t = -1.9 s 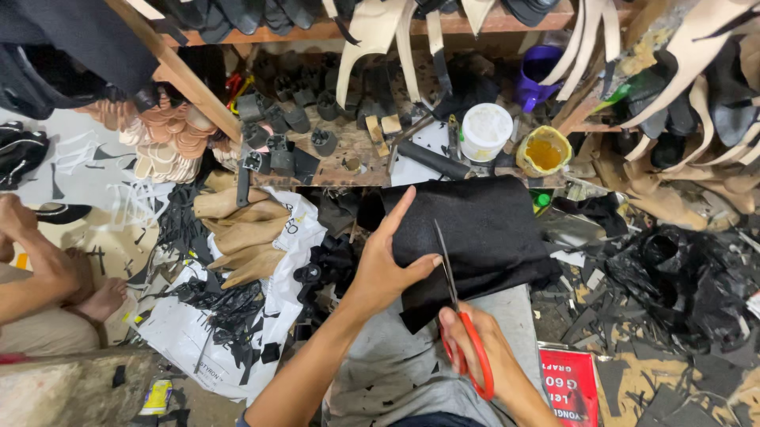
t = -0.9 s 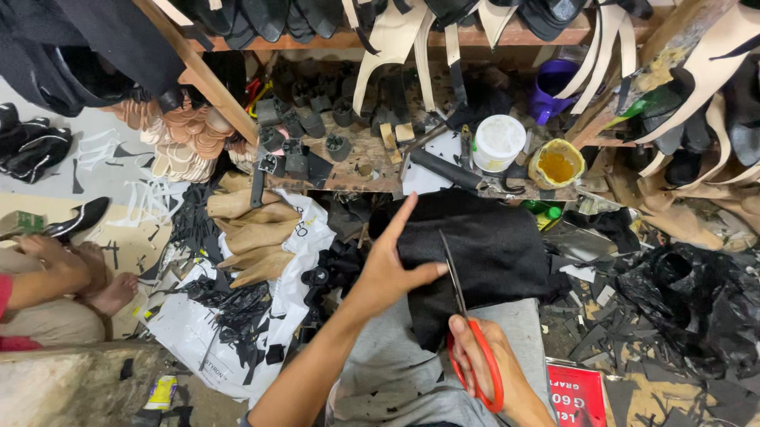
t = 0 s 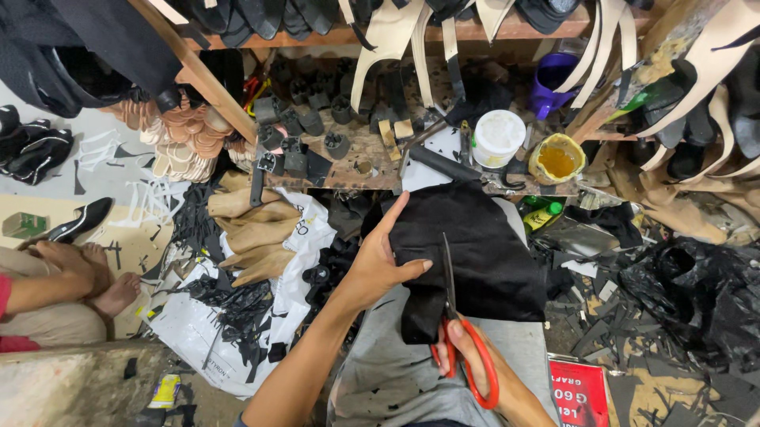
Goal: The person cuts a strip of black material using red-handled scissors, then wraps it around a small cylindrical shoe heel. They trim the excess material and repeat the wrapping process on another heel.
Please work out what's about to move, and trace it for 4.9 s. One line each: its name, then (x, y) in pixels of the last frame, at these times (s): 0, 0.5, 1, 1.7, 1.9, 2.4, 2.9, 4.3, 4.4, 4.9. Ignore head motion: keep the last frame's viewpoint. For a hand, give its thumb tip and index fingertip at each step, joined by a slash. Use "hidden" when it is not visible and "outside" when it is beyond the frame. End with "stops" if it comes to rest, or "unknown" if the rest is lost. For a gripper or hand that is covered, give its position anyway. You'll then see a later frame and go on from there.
red-handled scissors: (452, 316) (451, 310) (452, 321) (446, 320) (443, 307) (464, 320) (465, 345) (448, 334) (447, 331) (444, 337)
black fabric sheet: (473, 255) (470, 256) (468, 256) (467, 262) (470, 268) (463, 261) (469, 261) (459, 267) stops
left hand: (429, 269)/(410, 193) (427, 272)/(405, 194) (419, 249)/(400, 184) (417, 258)/(391, 191) (425, 278)/(400, 205) (438, 255)/(414, 183) (441, 293)/(415, 220) (423, 298)/(388, 230) (426, 307)/(392, 238) (408, 287)/(375, 225)
right hand: (455, 319)/(444, 350) (443, 318)/(432, 317) (445, 319)/(455, 355) (439, 320)/(450, 355) (436, 309)/(441, 343) (455, 324)/(460, 356) (455, 351)/(467, 382) (443, 344)/(453, 378) (442, 338)/(447, 372) (440, 344)/(454, 376)

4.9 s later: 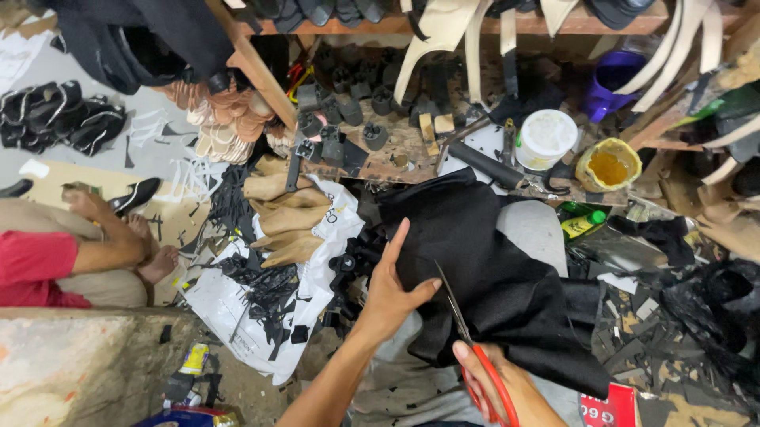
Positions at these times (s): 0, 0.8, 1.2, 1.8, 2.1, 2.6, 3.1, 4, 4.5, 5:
red-handled scissors: (468, 339) (463, 319) (464, 324) (467, 320) (466, 305) (463, 308) (464, 301) (463, 298) (463, 277) (464, 267)
black fabric sheet: (487, 273) (490, 271) (486, 267) (487, 264) (498, 266) (495, 266) (498, 271) (502, 271) (509, 270) (511, 271)
left hand: (437, 285)/(408, 219) (442, 288)/(410, 221) (426, 260)/(400, 198) (424, 255)/(399, 190) (438, 274)/(413, 199) (429, 260)/(407, 206) (435, 268)/(414, 210) (432, 274)/(405, 203) (436, 289)/(415, 216) (433, 306)/(422, 227)
right hand: (464, 345)/(475, 378) (455, 324)/(459, 328) (452, 331)/(467, 356) (452, 324)/(461, 337) (457, 311)/(454, 290) (452, 316)/(455, 333) (451, 314)/(459, 336) (449, 304)/(458, 330) (451, 284)/(441, 297) (459, 272)/(454, 300)

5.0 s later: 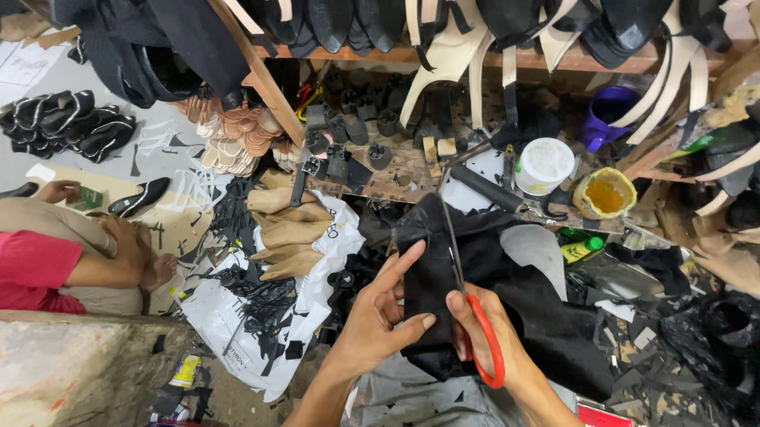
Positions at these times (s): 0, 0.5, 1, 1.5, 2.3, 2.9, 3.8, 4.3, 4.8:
red-handled scissors: (462, 288) (472, 274) (445, 290) (446, 297) (544, 256) (533, 240) (648, 256) (558, 273) outside
black fabric sheet: (508, 294) (516, 286) (516, 286) (516, 286) (516, 286) (516, 286) (516, 286) (489, 250) (667, 348)
long black material strip: hidden (407, 271) (391, 300) (390, 324) (445, 336) (447, 316) (419, 237) (425, 262) (415, 298)
left hand: (430, 326)/(422, 246) (384, 281)/(386, 271) (377, 313)/(388, 296) (356, 331)/(393, 291) (407, 295)/(424, 260) (443, 273)/(436, 265) (233, 234)/(244, 220) (304, 234)/(316, 225) (293, 224)/(307, 215)
right hand: (457, 293)/(451, 321) (448, 296)/(467, 311) (460, 305)/(444, 330) (482, 305)/(434, 317) (481, 280)/(505, 273) (468, 269)/(493, 259) (565, 241)/(594, 245) (518, 312)/(561, 293) outside

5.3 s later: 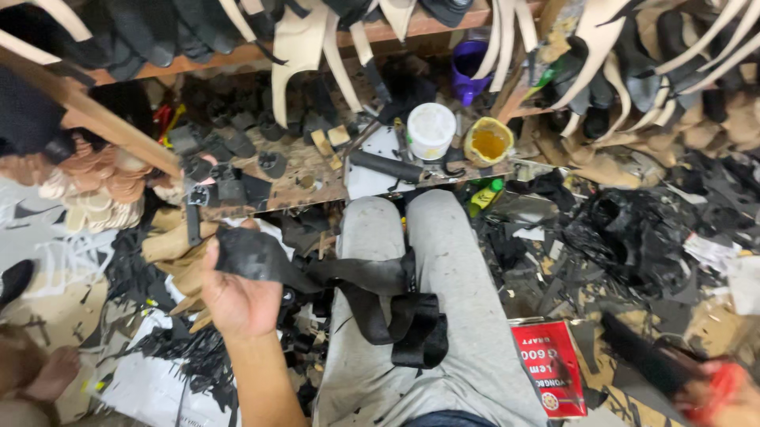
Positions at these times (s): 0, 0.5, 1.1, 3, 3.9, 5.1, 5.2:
red-handled scissors: (712, 387) (416, 287) (703, 256) (654, 245) (481, 196) (430, 271) (428, 269)
long black material strip: (356, 279) (360, 290) (390, 252) (315, 303) (426, 258) (378, 278) (380, 278)
left hand: (208, 247)/(226, 229) (259, 260)/(284, 247) outside/(2, 300) outside (427, 241)/(419, 187) (381, 223)/(381, 229) (381, 222)/(379, 228)
right hand: (686, 345)/(696, 331) (405, 303)/(420, 284) (646, 230)/(669, 224) (626, 222)/(652, 213) (454, 224)/(471, 212) (441, 287)/(417, 284) (438, 289)/(417, 278)

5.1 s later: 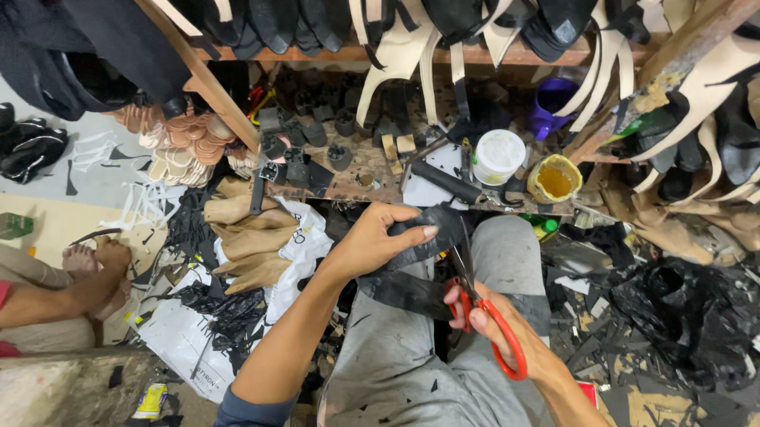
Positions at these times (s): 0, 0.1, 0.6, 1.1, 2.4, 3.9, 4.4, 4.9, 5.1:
red-handled scissors: (469, 291) (468, 288) (466, 285) (464, 280) (436, 148) stops
long black material strip: (416, 285) (417, 286) (415, 285) (418, 286) (444, 299) (670, 322) (466, 276) (466, 285) (466, 284)
small dark shoe heel: (338, 157) (338, 157) (338, 157) (338, 157) (338, 157) (400, 211) (425, 251) (422, 259) (423, 259)
left hand: (432, 233)/(429, 239) (431, 233)/(426, 238) (431, 234)/(427, 243) (435, 245)/(432, 254) (377, 267)/(386, 271) (382, 211)/(393, 192) (411, 261)/(416, 231) (419, 271)/(419, 234) (418, 271)/(419, 235)
right hand: (476, 309)/(449, 302) (473, 311)/(451, 296) (472, 308)/(468, 319) (464, 294)/(469, 317) (394, 197)/(380, 195) (651, 262)/(663, 244) (467, 268)/(471, 268) (463, 274)/(465, 273) (463, 274)/(463, 273)

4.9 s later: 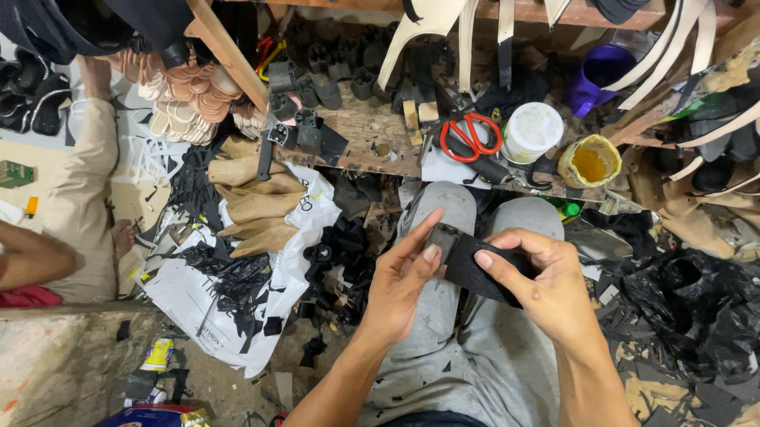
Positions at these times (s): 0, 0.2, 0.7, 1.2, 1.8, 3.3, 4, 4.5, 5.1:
long black material strip: (484, 270) (485, 270) (484, 269) (482, 271) (493, 256) (506, 212) (516, 218) (532, 246) (504, 220)
small dark shoe heel: (442, 242) (443, 241) (442, 243) (437, 247) (427, 243) (461, 213) (458, 217) (460, 224) (459, 225)
left hand: (437, 254)/(438, 214) (436, 253)/(438, 215) (440, 254)/(439, 212) (453, 266)/(441, 220) (434, 243)/(425, 227) (453, 213)/(451, 190) (459, 230)/(459, 190) (462, 248)/(452, 194) (450, 233)/(453, 184)
right hand: (482, 259)/(484, 258) (482, 259)/(483, 258) (480, 258)/(480, 258) (476, 259)/(479, 259) (469, 274)/(435, 265) (505, 200)/(516, 197) (485, 209)/(493, 208) (509, 231)/(529, 232) (497, 208)/(510, 197)

